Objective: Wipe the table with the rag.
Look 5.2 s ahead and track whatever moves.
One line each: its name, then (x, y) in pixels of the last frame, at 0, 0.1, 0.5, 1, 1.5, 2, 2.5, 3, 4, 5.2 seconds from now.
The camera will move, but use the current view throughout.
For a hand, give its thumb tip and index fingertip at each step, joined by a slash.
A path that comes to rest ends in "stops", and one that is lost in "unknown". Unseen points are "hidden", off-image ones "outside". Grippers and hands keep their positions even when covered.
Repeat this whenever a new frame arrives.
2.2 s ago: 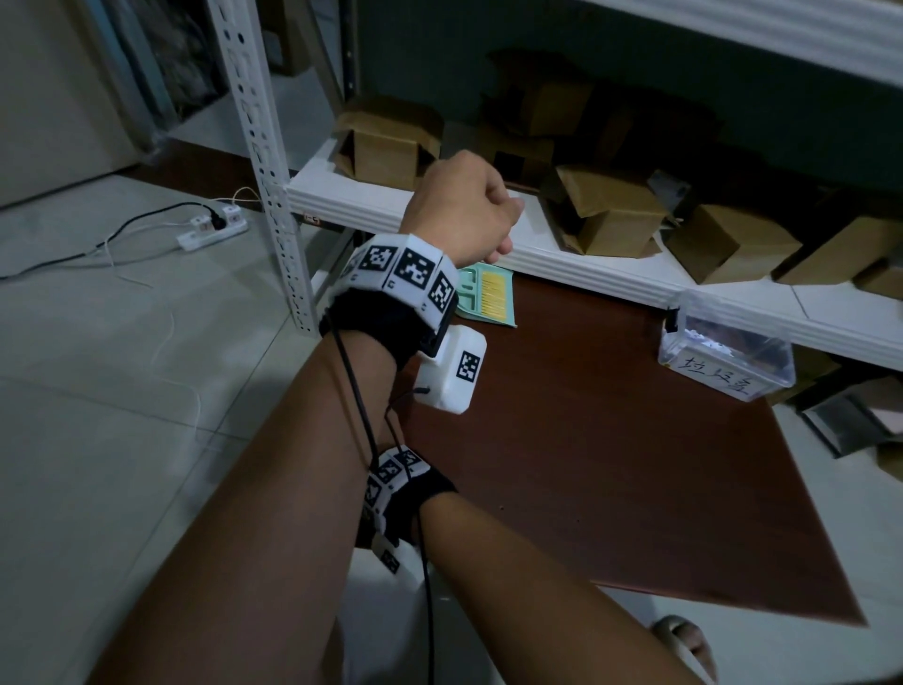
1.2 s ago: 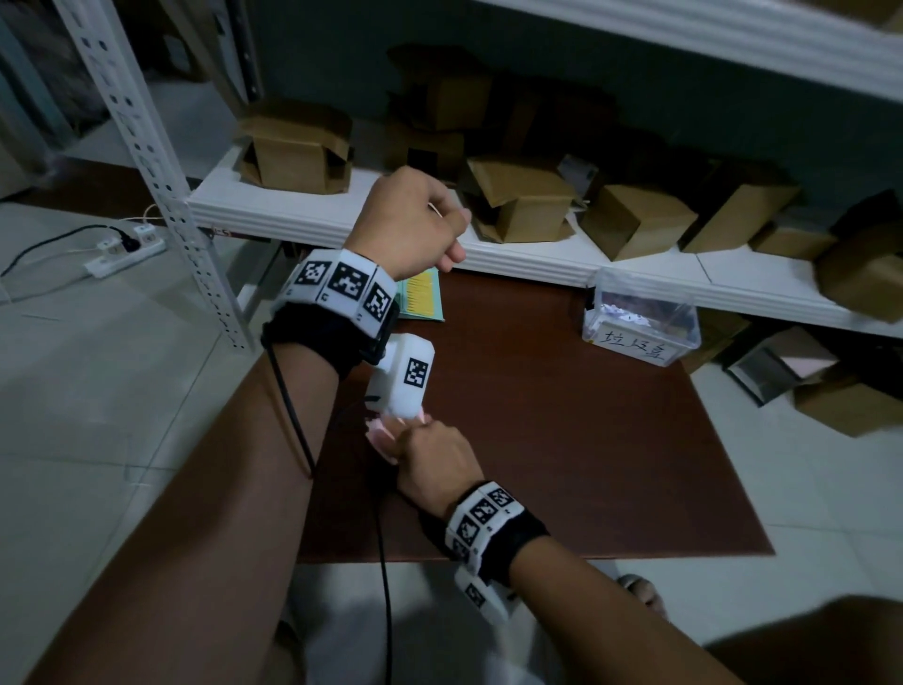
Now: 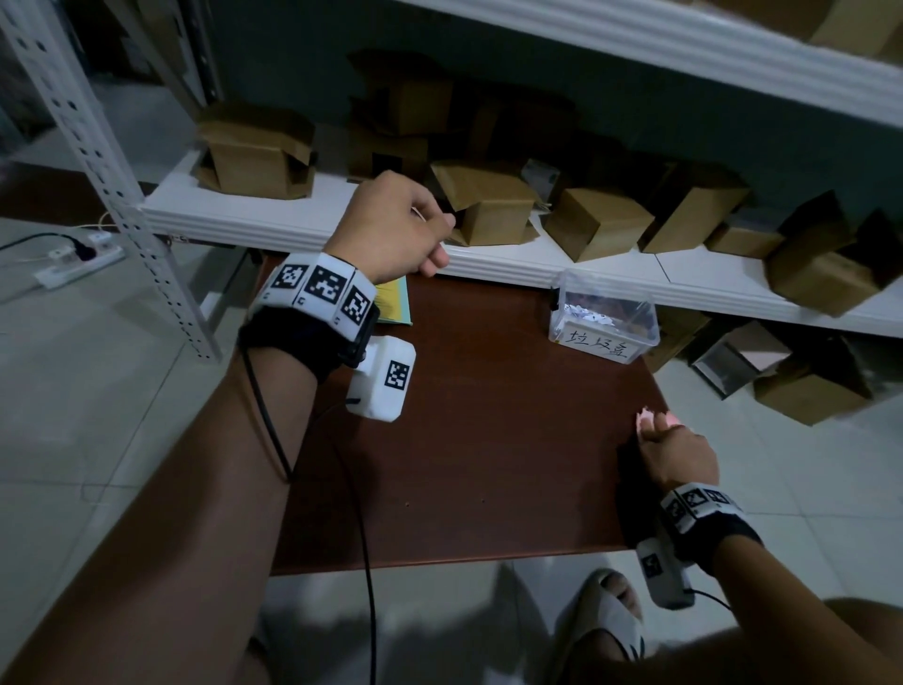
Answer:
pink rag: (655, 422) (659, 427) (668, 443) (638, 451) (467, 425) (323, 428) (248, 426) (242, 467) (534, 424) (611, 477)
left hand: (449, 213)/(450, 237) (448, 213)/(449, 236) (447, 216)/(445, 239) (449, 215)/(448, 239) (427, 210)/(427, 233) (359, 194)/(359, 215) (319, 184)/(320, 212) (332, 191)/(332, 217) (401, 215)/(402, 233) (419, 213)/(418, 232)
right hand: (642, 425)/(655, 439) (645, 428)/(659, 445) (656, 454)/(665, 460) (613, 465)/(628, 458) (453, 459)/(465, 412) (327, 504)/(328, 474) (239, 469)/(235, 431) (248, 551)/(221, 523) (527, 451)/(516, 411) (583, 500)/(600, 490)

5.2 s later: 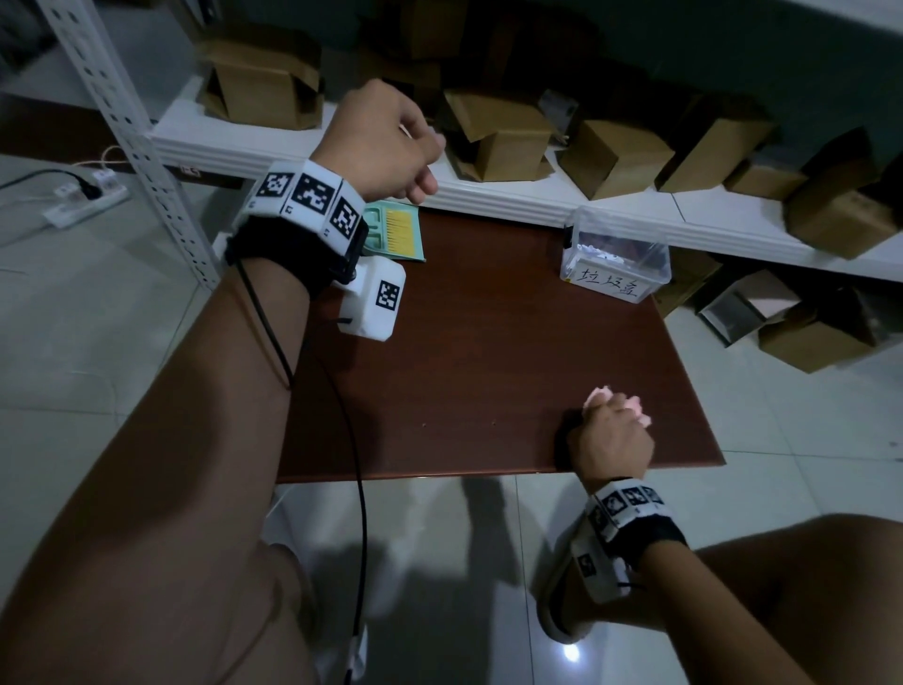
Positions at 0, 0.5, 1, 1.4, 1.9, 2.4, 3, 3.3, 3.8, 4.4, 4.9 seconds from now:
pink rag: (615, 405) (428, 368) (288, 351) (299, 390) (313, 441) (458, 412) (682, 393) (701, 417) (632, 414) (492, 379) (321, 355)
left hand: (441, 132)/(440, 152) (398, 130)/(398, 154) (353, 120)/(352, 146) (362, 122)/(361, 151) (397, 129)/(395, 152) (436, 149)/(431, 171) (453, 157)/(450, 178) (447, 151)/(445, 170) (454, 140)/(451, 164) (399, 130)/(398, 153) (326, 107)/(329, 135)
right hand: (588, 426)/(604, 417) (407, 419)/(419, 381) (270, 390)/(268, 359) (269, 463)/(252, 443) (336, 471)/(291, 454) (487, 442)/(435, 418) (665, 425)/(665, 378) (672, 442)/(689, 410) (605, 454)/(620, 407) (481, 422)/(478, 368) (327, 394)/(306, 355)

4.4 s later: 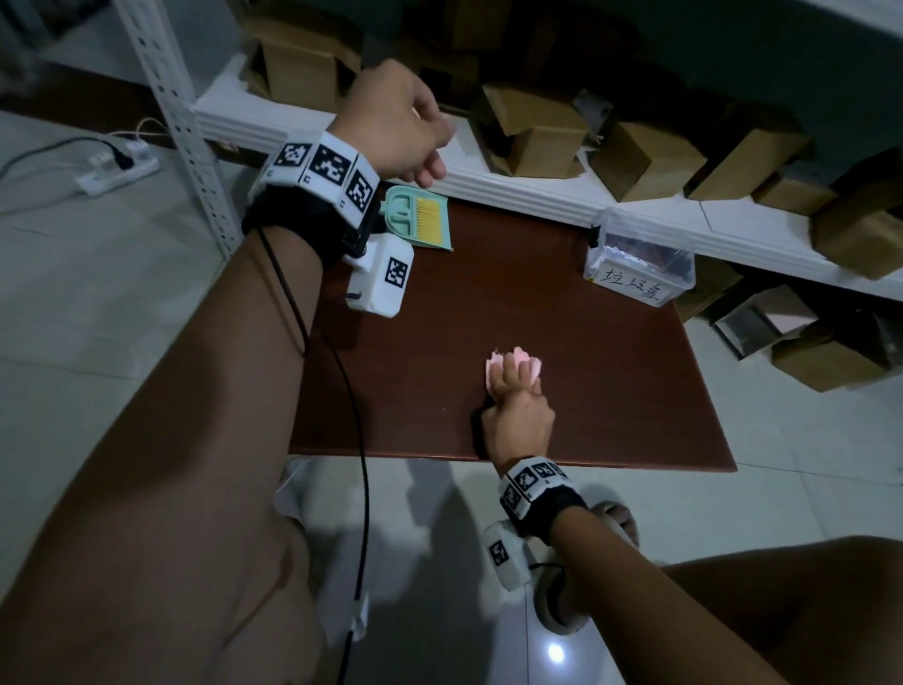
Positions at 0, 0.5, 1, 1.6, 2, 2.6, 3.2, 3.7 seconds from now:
pink rag: (512, 370) (349, 334) (293, 347) (413, 331) (540, 310) (640, 326) (567, 302) (324, 297)
left hand: (449, 116)/(447, 139) (382, 88)/(381, 116) (384, 94)/(381, 119) (450, 134)/(440, 157) (481, 145)/(470, 166) (499, 156)/(490, 174) (474, 132)/(465, 155) (435, 116)/(428, 141)
right hand: (499, 411)/(499, 359) (352, 372)/(334, 333) (299, 376)/(283, 329) (435, 346)/(399, 337) (543, 332)/(523, 310) (621, 327)/(624, 322) (557, 319)/(565, 292) (316, 337)/(332, 342)

